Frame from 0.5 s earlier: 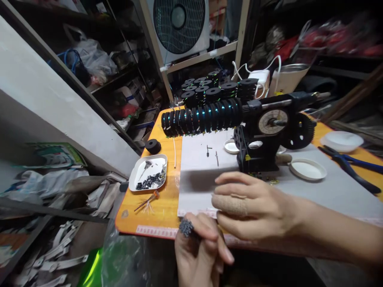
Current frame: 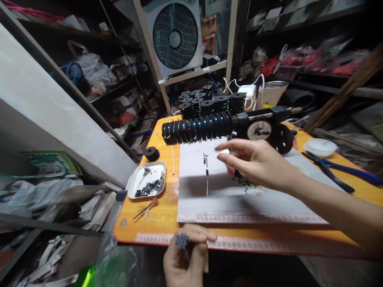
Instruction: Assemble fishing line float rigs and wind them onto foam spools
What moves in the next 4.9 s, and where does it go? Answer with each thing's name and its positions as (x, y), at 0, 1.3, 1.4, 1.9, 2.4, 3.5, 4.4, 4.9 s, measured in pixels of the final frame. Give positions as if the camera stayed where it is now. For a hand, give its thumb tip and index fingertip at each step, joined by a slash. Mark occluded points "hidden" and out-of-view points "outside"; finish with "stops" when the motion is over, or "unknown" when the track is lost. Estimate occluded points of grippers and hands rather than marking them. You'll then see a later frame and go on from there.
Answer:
bunch of gray rubber line stoppers: hidden (126, 240) (109, 242) (143, 210) (176, 253) (175, 274) (169, 258) (142, 216)
bunch of orange line stoppers on wires: (148, 208) (148, 208) (148, 208) (152, 204) (191, 220) (185, 239) (177, 237) (149, 207)
small black float seat: (207, 173) (207, 163) stops
right hand: (220, 159)/(219, 159) (213, 232)/(210, 234) (214, 235)/(209, 235) (216, 226)/(207, 231) (211, 216)/(208, 220) (214, 218)/(208, 225) (221, 224)/(216, 233) (215, 212)/(213, 218)

